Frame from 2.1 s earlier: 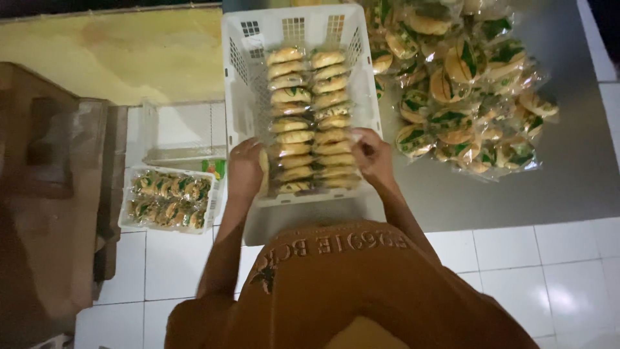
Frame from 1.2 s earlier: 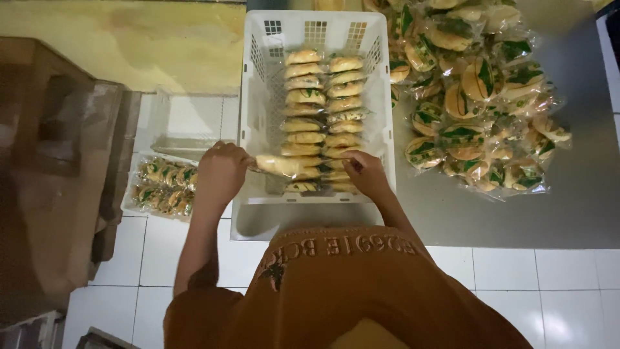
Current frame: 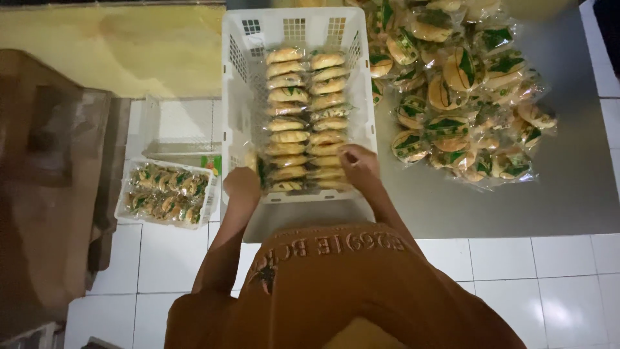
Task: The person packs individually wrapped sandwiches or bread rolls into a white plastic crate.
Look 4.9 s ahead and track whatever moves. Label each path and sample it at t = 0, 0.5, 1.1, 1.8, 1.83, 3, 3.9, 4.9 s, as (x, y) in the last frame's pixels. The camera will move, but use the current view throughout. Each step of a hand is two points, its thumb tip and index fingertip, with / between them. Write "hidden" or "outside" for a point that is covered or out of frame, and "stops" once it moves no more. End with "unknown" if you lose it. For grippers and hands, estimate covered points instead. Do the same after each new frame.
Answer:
wrapped bread roll: (448, 129) (445, 128) (451, 119) (293, 150) (290, 148) (242, 133) hidden hidden
wrapped bread roll: (462, 68) (462, 68) (462, 68) (462, 68) (462, 68) (462, 68) (462, 68) (369, 49)
left hand: (250, 174)/(248, 178) (256, 173)/(244, 161) (275, 164)/(262, 153) (303, 167)/(288, 128) (299, 163)/(282, 125) (251, 125)/(248, 98) (273, 143)/(257, 113) (247, 116)/(246, 107)
right hand: (337, 156)/(336, 151) (416, 141)/(450, 120) (434, 127)/(464, 117) (298, 183)/(317, 134) (299, 181)/(318, 133) (325, 171)/(322, 149) (399, 102)/(401, 103) (366, 50)/(396, 10)

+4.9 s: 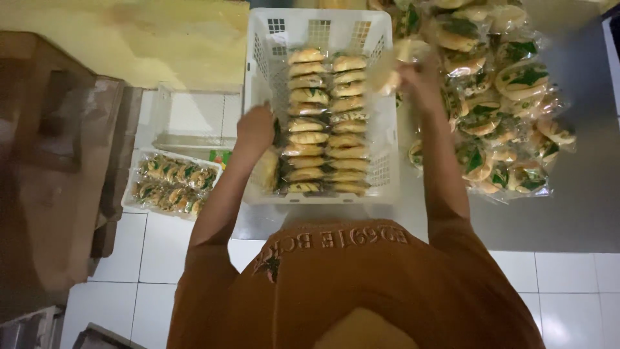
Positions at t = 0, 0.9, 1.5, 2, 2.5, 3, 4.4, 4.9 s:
wrapped bread roll: (399, 66) (260, 83) (268, 94) (266, 97) (262, 92) (255, 89) (257, 96) (257, 96)
wrapped bread roll: hidden hidden hidden (434, 100) (378, 20) (263, 39) (258, 59) (258, 59)
left hand: (268, 120)/(267, 110) (277, 106)/(263, 86) (269, 105)/(269, 104) (270, 101)/(267, 100) (269, 106)/(272, 90) (267, 108)/(267, 93) (299, 129)/(292, 96) (303, 129)/(292, 97)
right hand: (394, 66)/(427, 29) (273, 81)/(277, 81) (399, 66)/(410, 60) (418, 108)/(447, 84) (381, 28)/(401, 1) (258, 47)/(266, 20) (408, 108)/(411, 105) (394, 173)/(419, 155)

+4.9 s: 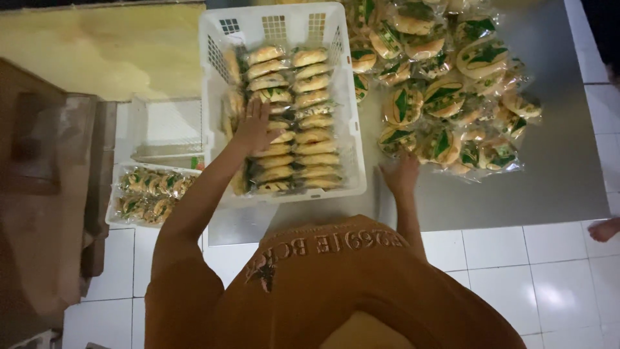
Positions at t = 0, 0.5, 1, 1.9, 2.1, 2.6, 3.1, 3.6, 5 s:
wrapped bread roll: (396, 140) (396, 140) (393, 149) (394, 149) (346, 141) (311, 170) (309, 173) (316, 171) (309, 179)
wrapped bread roll: (404, 105) (404, 105) (404, 105) (404, 105) (404, 105) (404, 105) (404, 105) (372, 115) (300, 133)
left hand: (283, 132)/(268, 100) (302, 176)/(281, 142) (298, 180)/(276, 156) (301, 168)/(282, 152) (278, 155)/(274, 145) (308, 172)/(301, 161) (310, 183)/(300, 159) (314, 186)/(308, 156) (317, 179)/(286, 134)
right hand: (379, 166)/(402, 146) (365, 144)/(407, 133) (375, 153)/(410, 138) (389, 152)/(400, 130) (339, 155)/(363, 106) (323, 195)/(302, 157) (319, 193)/(300, 160) (367, 116)/(370, 113) (293, 150)/(318, 119)

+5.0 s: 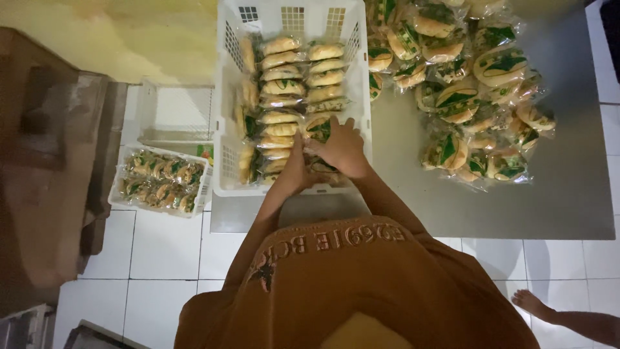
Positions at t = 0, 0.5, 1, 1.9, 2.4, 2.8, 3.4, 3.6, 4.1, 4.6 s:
wrapped bread roll: (322, 128) (322, 134) (331, 140) (334, 136) (332, 134) (330, 142) stops
wrapped bread roll: (446, 150) (446, 150) (446, 150) (416, 148) (382, 88) (319, 110) (327, 115) stops
left hand: (330, 176)/(302, 128) (325, 175)/(313, 132) (318, 161)/(326, 127) (337, 148)/(330, 118) (338, 147)/(309, 105) (329, 146)/(297, 95) (317, 132)/(316, 120) (317, 130)/(311, 124) (310, 124)/(311, 99) (326, 137)/(328, 110)
right hand: (308, 145)/(335, 115) (309, 152)/(339, 121) (346, 153)/(350, 127) (406, 139)/(439, 133) (397, 90)/(384, 68) (323, 128)/(309, 101) (322, 121)/(316, 92) (396, 83)/(405, 70) (436, 119)/(465, 84) (421, 99)/(441, 81)

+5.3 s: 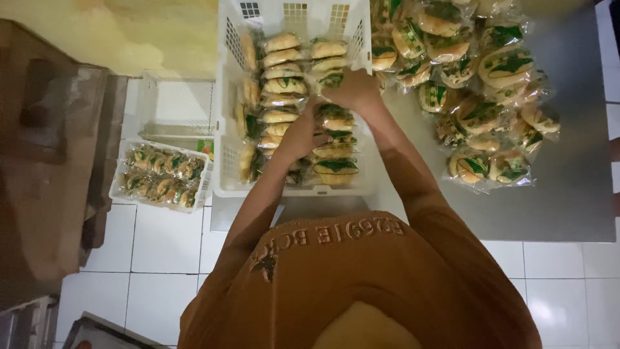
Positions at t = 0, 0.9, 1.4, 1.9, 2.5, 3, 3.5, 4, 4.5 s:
wrapped bread roll: (329, 80) (332, 98) stops
wrapped bread roll: hidden hidden (380, 79) (391, 102) (321, 67) (330, 74) (330, 62) (328, 66) (329, 76)
wrapped bread roll: (383, 56) (383, 56) (383, 56) (383, 56) (383, 56) (383, 47) (383, 40) (404, 29) (330, 49)
left hand: (329, 138)/(313, 93) (325, 97)/(311, 75) (326, 94)/(313, 80) (332, 107)/(318, 81) (325, 92)/(322, 69) (316, 86)/(315, 69) (314, 83)/(305, 74) (306, 78)/(303, 77) (309, 84)/(309, 84)
right hand: (322, 94)/(343, 74) (341, 90)/(352, 80) (365, 87)/(367, 71) (388, 101)/(399, 94) (322, 87)/(316, 53) (359, 44)/(357, 31) (369, 63)/(366, 39) (414, 29)/(417, 28) (334, 58)/(321, 43)

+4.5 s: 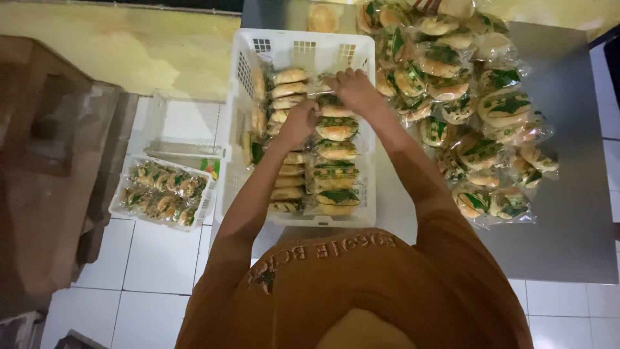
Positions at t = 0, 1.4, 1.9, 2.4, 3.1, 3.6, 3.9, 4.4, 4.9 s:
wrapped bread roll: (409, 80) (418, 61) (332, 59) (332, 82) (340, 68) stops
wrapped bread roll: (472, 202) (472, 202) (472, 202) (472, 202) (472, 202) (472, 202) (472, 202) (465, 190) (453, 193)
left hand: (314, 113)/(314, 112) (345, 99)/(325, 80) (348, 103)/(329, 70) (347, 104)/(318, 65) (351, 102)/(330, 77) (361, 127)/(346, 103) (370, 186)/(358, 144) (360, 197)/(350, 160) (336, 227)/(337, 195)
right hand: (339, 89)/(328, 76) (410, 72)/(428, 53) (343, 71)/(330, 48) (332, 95)/(328, 82) (441, 157)/(441, 148) (471, 195)/(490, 188) (434, 191)/(477, 186) (438, 181)/(475, 183) (438, 185)/(458, 184)

